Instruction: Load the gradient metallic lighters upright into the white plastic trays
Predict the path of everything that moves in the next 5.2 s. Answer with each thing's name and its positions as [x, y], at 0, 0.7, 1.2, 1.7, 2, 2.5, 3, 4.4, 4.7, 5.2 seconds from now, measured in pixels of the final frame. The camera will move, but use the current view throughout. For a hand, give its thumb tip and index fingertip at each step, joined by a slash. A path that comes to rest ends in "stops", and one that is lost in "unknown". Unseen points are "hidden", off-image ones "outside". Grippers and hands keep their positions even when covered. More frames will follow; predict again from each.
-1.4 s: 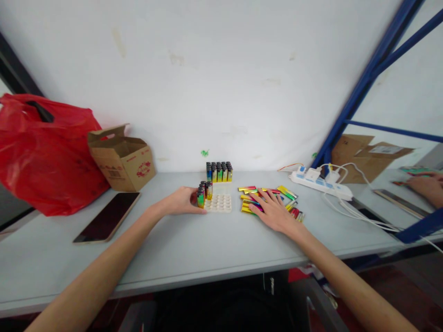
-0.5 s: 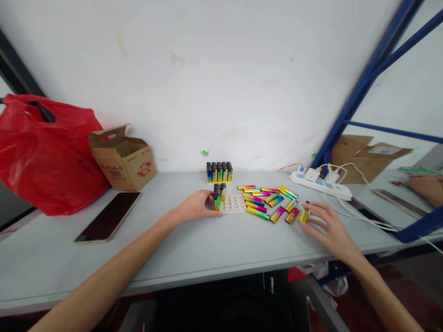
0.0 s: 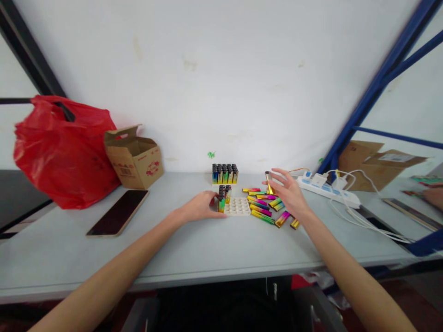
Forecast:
silver-gold gradient lighter: [269, 184] [247, 186] [247, 185] [229, 199] stops
green-gold gradient lighter: [293, 198] [293, 198] [293, 198] [293, 198] [293, 198] [291, 197] [290, 196] [256, 185] [253, 189] [250, 191]
right hand: [270, 181]/[272, 170] [240, 184]/[248, 195] [241, 183]/[244, 193] [229, 194]/[234, 200] [225, 199]/[230, 201] [280, 188]/[277, 187] [288, 196]/[289, 195] [246, 180]/[255, 192] [245, 183]/[251, 195] [242, 189]/[250, 198]

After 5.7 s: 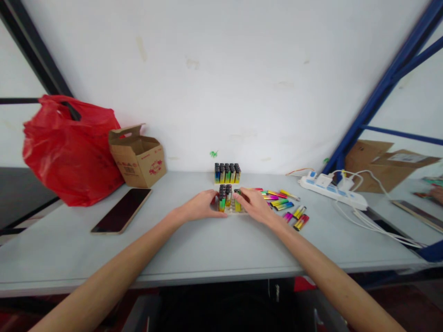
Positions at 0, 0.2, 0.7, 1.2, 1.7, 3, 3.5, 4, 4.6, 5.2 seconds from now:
green-gold gradient lighter: [241, 196] [231, 200] [228, 201] [228, 201] [228, 201] [228, 201] hidden hidden hidden hidden
magenta-gold gradient lighter: hidden hidden hidden [275, 193] [269, 174] [246, 191] [232, 202] [227, 206] stops
red-gold gradient lighter: hidden hidden hidden hidden hidden [281, 193] [281, 193] [281, 193] [274, 179] [260, 178]
right hand: [234, 194]/[243, 203] [233, 195]/[240, 204] [244, 190]/[245, 195] [269, 198]/[269, 198] [271, 173]/[270, 174] [236, 189]/[241, 197] [229, 204]/[230, 204] [248, 185]/[249, 192] [270, 184]/[269, 181] [257, 175]/[255, 179]

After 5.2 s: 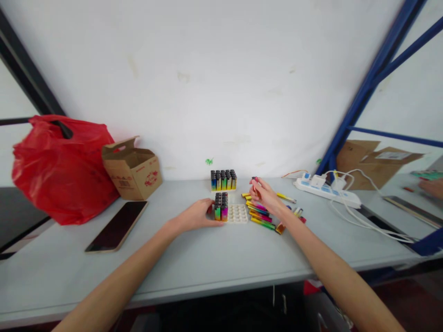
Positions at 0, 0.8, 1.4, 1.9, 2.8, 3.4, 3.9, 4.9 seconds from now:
red-gold gradient lighter: [254, 185] [252, 192] [242, 196] [232, 203] stops
silver-gold gradient lighter: [286, 197] [286, 197] [286, 197] [286, 197] [277, 189] [272, 184] [251, 192] [244, 199]
right hand: [252, 181]/[250, 186] [243, 187]/[249, 198] [235, 194]/[240, 202] [228, 202]/[233, 204] [258, 187]/[253, 187] [271, 186]/[270, 183] [249, 186]/[246, 188] [236, 198]/[244, 206]

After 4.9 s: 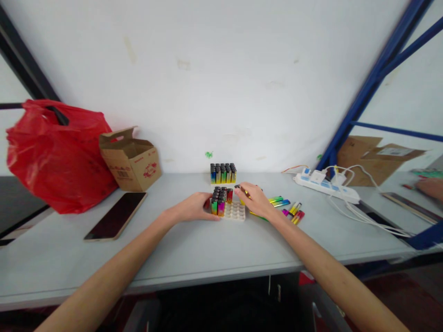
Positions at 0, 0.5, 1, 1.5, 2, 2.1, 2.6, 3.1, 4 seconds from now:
silver-gold gradient lighter: [244, 191] [232, 198] stops
green-gold gradient lighter: [275, 199] [275, 199] [275, 199] [272, 199] [270, 199] [269, 193] [260, 179] [250, 185] [236, 203]
right hand: [235, 190]/[243, 198] [228, 198]/[234, 202] [227, 199]/[233, 201] [243, 190]/[245, 197] [275, 202]/[272, 198] [272, 197]/[271, 196] [257, 177]/[259, 179] [242, 182]/[244, 192] [233, 193]/[242, 202]

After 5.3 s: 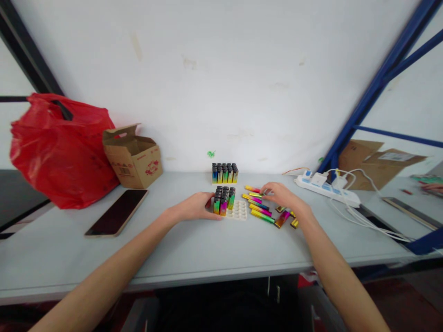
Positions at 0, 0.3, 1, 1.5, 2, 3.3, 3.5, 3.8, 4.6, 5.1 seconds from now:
green-gold gradient lighter: [257, 195] [257, 190] [262, 183] [259, 186] [250, 186] [231, 204] stops
red-gold gradient lighter: [253, 189] [253, 189] [253, 189] hidden hidden [255, 189] [254, 187] [260, 182] [259, 188] [251, 191]
right hand: [261, 197]/[260, 195] [265, 187]/[264, 190] [266, 172]/[263, 178] [250, 182]/[256, 194] [245, 185]/[246, 193] [259, 191]/[258, 190] [257, 188]/[258, 186] [262, 174]/[260, 175] [250, 183]/[256, 195] [246, 186]/[249, 199]

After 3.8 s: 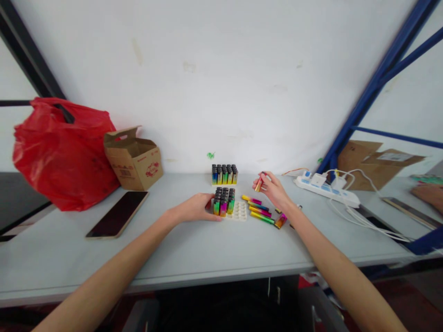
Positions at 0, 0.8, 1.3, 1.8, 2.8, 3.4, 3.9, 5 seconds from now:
red-gold gradient lighter: [260, 183] [258, 188] [250, 192] [254, 198] [242, 200] [243, 198] [236, 204] [230, 209]
right hand: [261, 175]/[260, 176] [249, 184]/[256, 196] [246, 187]/[248, 200] [256, 197]/[253, 181] [242, 204]/[243, 194] [240, 197]/[238, 193] [237, 205]/[237, 197] [260, 183]/[256, 180]

